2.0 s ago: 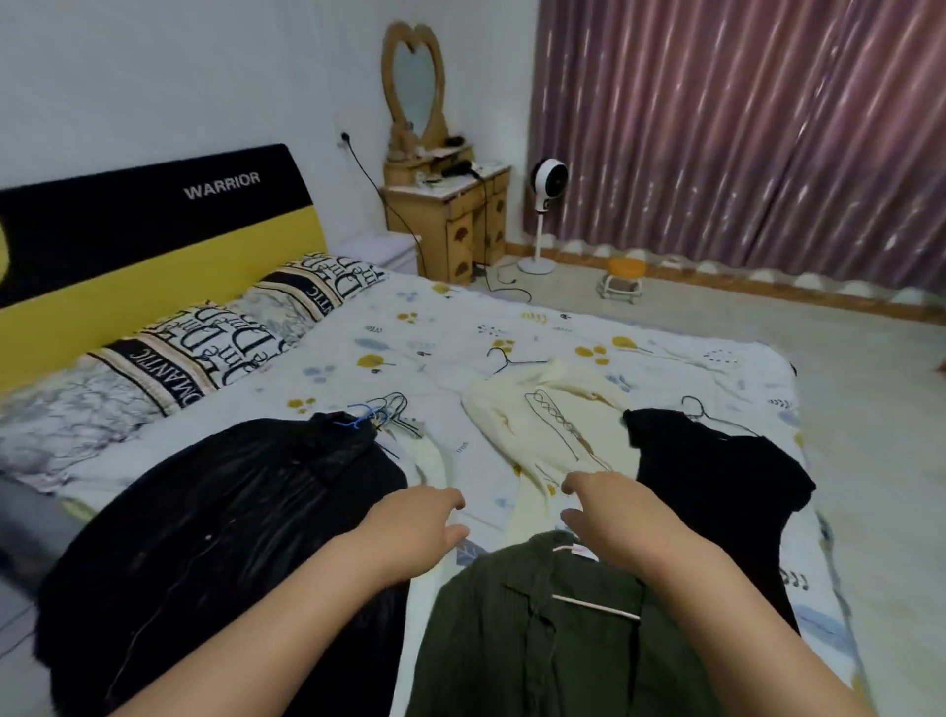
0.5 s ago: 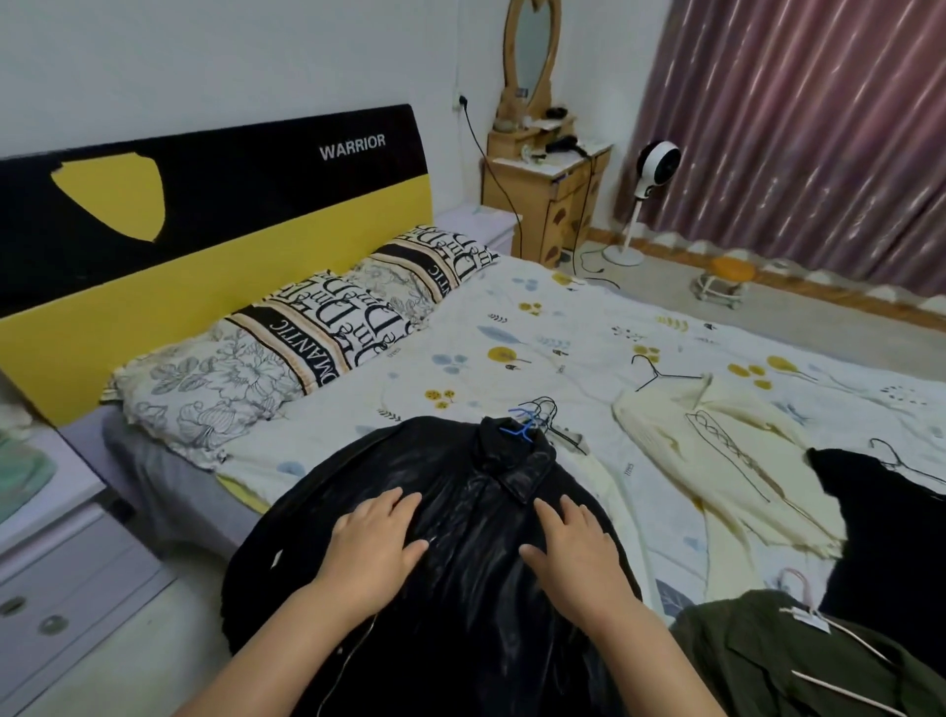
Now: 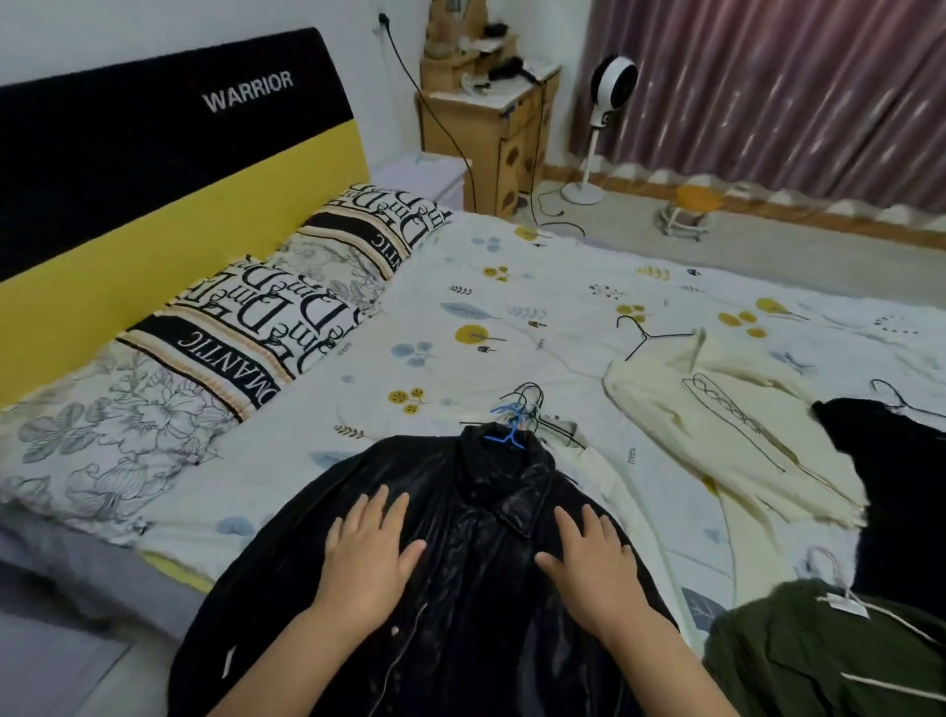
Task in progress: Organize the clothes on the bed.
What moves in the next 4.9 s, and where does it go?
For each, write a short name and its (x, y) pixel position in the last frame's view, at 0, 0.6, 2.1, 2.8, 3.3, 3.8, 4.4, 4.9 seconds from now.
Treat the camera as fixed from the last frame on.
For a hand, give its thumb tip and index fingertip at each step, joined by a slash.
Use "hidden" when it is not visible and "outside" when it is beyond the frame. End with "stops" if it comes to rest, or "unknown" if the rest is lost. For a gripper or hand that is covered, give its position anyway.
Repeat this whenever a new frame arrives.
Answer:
black leather jacket on blue hanger: (451, 621) (451, 621) outside outside (28, 509) (137, 395) (214, 375) (240, 419)
left hand: (424, 527)/(405, 478) (418, 474)/(406, 476) (62, 618)/outside outside outside outside outside (86, 241)/(75, 242)
right hand: (538, 544)/(558, 497) (527, 481)/(561, 463) (305, 654)/(380, 648) outside outside outside/(14, 188) (131, 209)/(163, 200) (184, 293)/(221, 284)

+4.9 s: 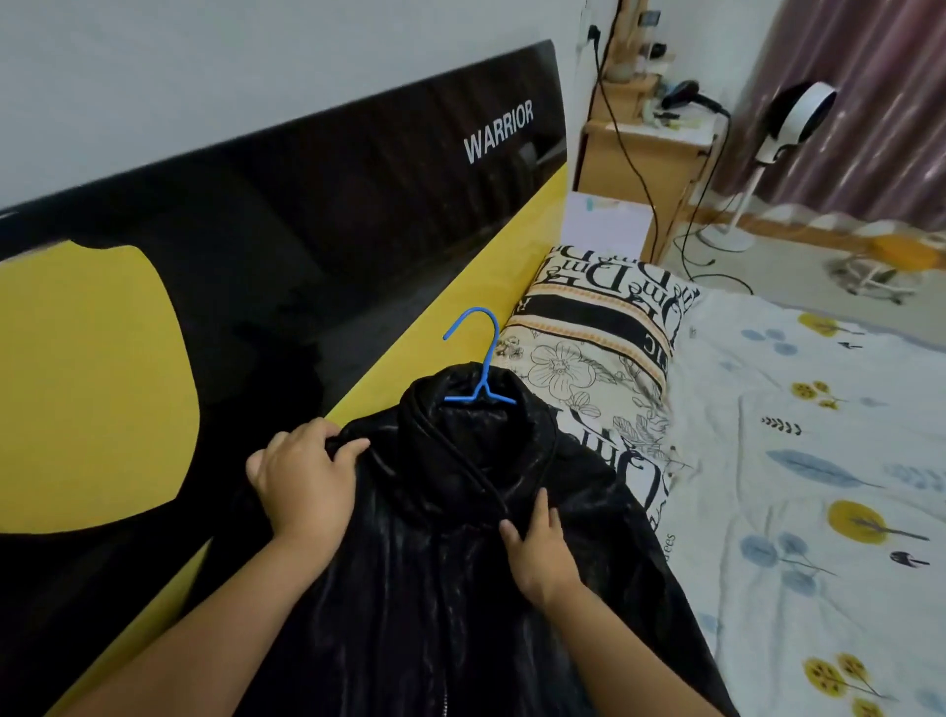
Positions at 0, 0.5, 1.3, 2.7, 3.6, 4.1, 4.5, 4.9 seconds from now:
black leather jacket on blue hanger: (443, 614) (469, 627) stops
left hand: (357, 438)/(332, 437) (397, 608)/(401, 535) (560, 659)/(544, 658) outside outside outside unknown
right hand: (501, 516)/(544, 483) (477, 545)/(503, 510) outside/(646, 698) unknown

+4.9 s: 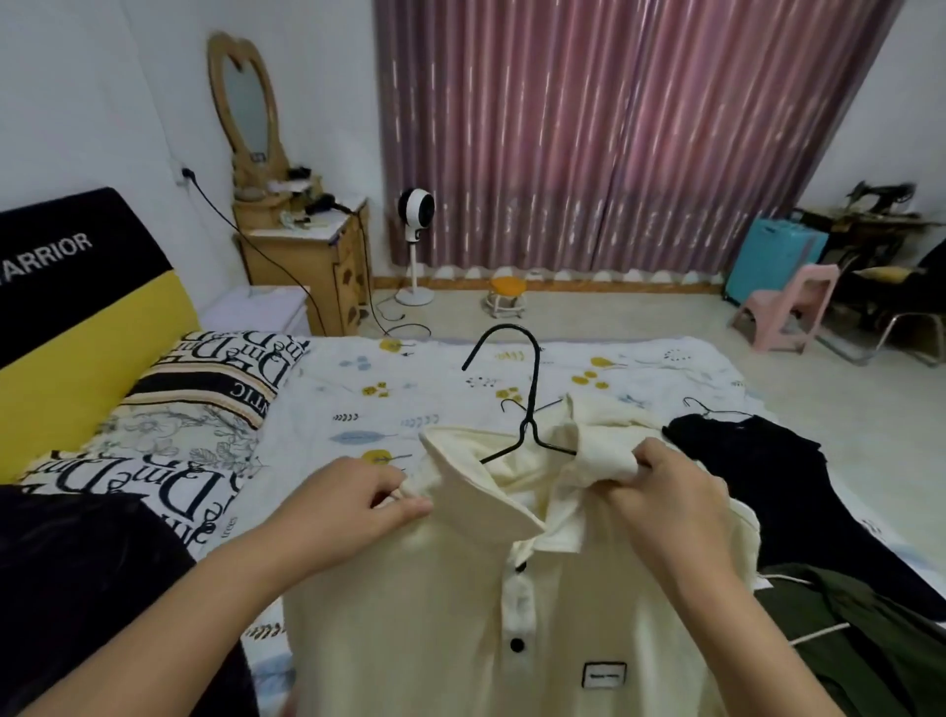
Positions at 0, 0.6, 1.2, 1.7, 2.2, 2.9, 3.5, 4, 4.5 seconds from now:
cream polo shirt on black hanger: (517, 643) (426, 491) (295, 390) (284, 354) (229, 433) (248, 471) (229, 462) stops
left hand: (439, 504)/(381, 517) (322, 232)/(267, 279) (195, 145)/(131, 167) (108, 189)/(70, 211) (85, 332)/(69, 351) (84, 454)/(74, 445) (238, 485)/(243, 489) (332, 568)/(335, 573) (400, 693)/(395, 655)
right hand: (597, 473)/(631, 485) (505, 361)/(550, 295) (169, 477)/(282, 393) (272, 437)/(275, 439) (223, 466)/(228, 462) (254, 505)/(260, 495) (279, 499)/(285, 492) (382, 620)/(389, 590) (501, 682)/(517, 632)

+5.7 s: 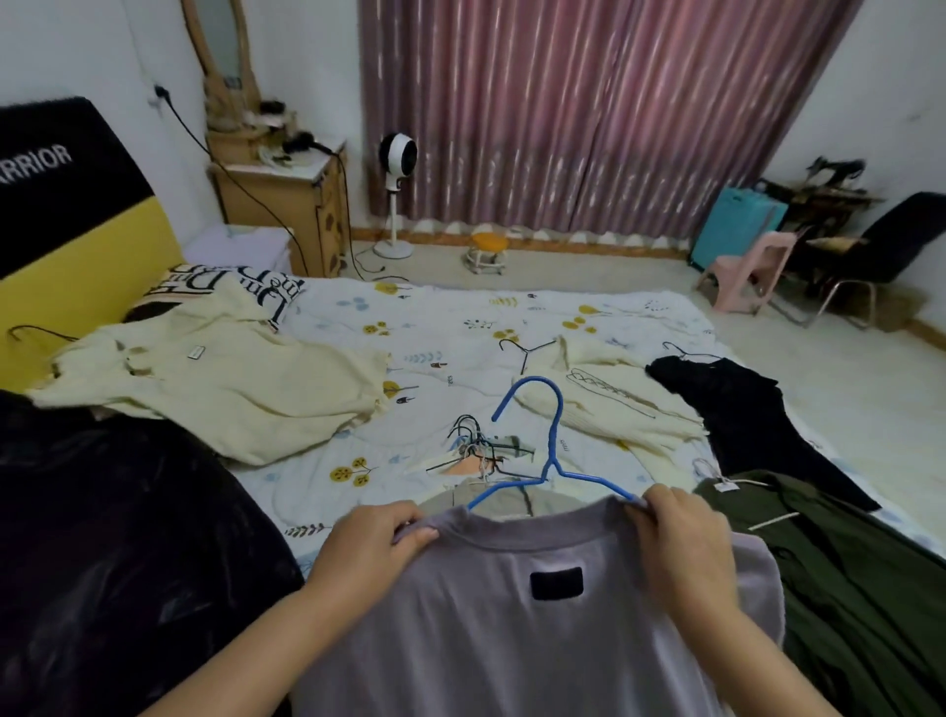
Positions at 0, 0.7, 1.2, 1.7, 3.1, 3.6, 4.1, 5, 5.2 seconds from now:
lavender T-shirt on blue hanger: (532, 658) (533, 563) (344, 428) (178, 251) (251, 374) (261, 390) (264, 377) stops
left hand: (439, 520)/(421, 542) (380, 252)/(279, 340) outside outside (115, 302)/(115, 322) (110, 366)/(103, 351) (187, 379)/(205, 370) (363, 444)/(376, 442) (414, 471)/(421, 473)
right hand: (629, 511)/(645, 534) (850, 196)/(849, 237) (348, 316)/(388, 217) outside/(151, 260) (260, 425)/(263, 394) (256, 416)/(257, 405) (240, 378)/(253, 370) (425, 470)/(433, 465) (494, 490)/(497, 486)

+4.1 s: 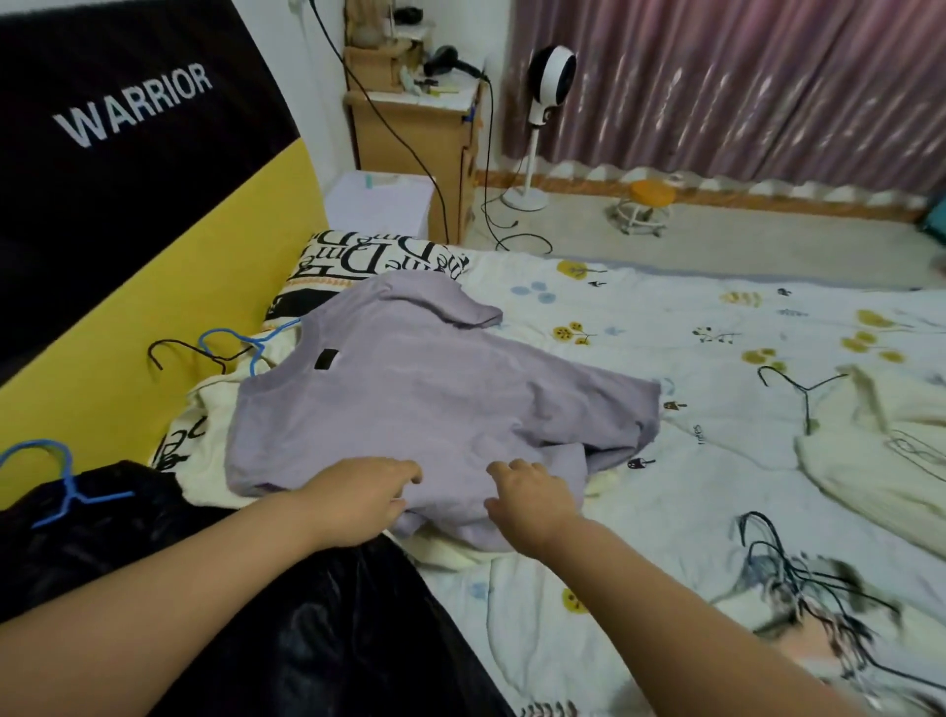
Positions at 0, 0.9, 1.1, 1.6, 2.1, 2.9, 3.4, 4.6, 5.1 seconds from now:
left hand: (409, 493)/(426, 466) outside outside outside outside unknown
right hand: (484, 489)/(492, 462) outside outside outside outside unknown

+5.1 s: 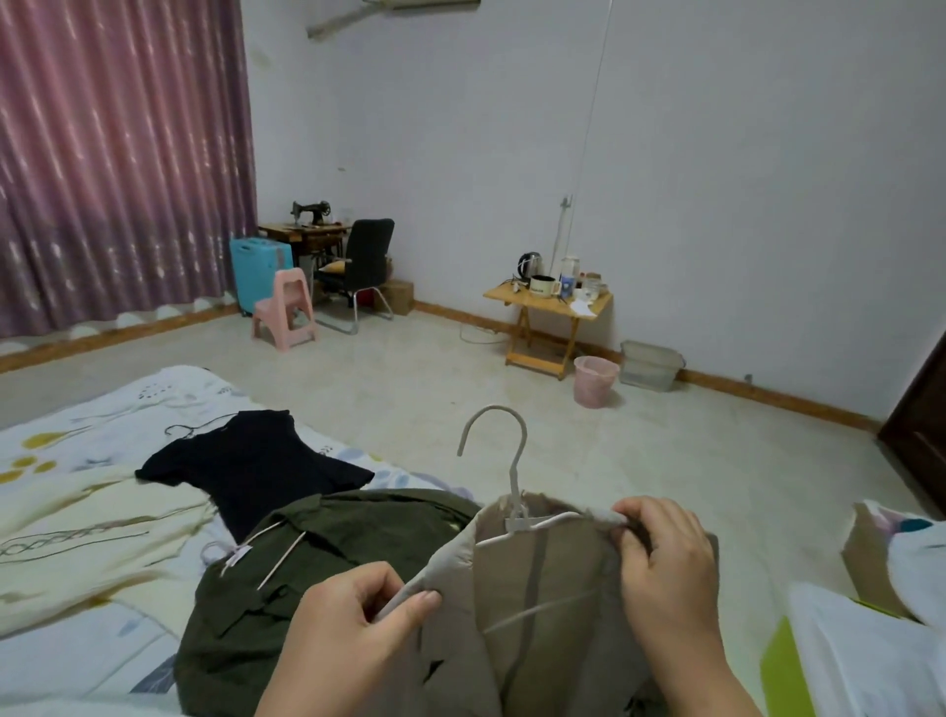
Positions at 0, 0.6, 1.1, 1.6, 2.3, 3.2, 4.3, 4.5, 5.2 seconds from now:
grey blazer on white hanger: (525, 650) (497, 535) (386, 541) (326, 576) (289, 588) stops
white collared cardigan on black hanger: (74, 707) (74, 707) (74, 707) (74, 707) (74, 707) (74, 707) (74, 707) outside outside
left hand: (438, 590)/(402, 605) (435, 462)/(428, 490) (295, 465)/(290, 484) (208, 518)/(208, 532) (241, 579)/(233, 592) (70, 716)/outside outside outside outside
right hand: (618, 533)/(608, 522) (515, 392)/(507, 387) (371, 402)/(366, 400) (287, 490)/(279, 469) (300, 534)/(302, 534) (186, 603)/(178, 611) outside outside outside

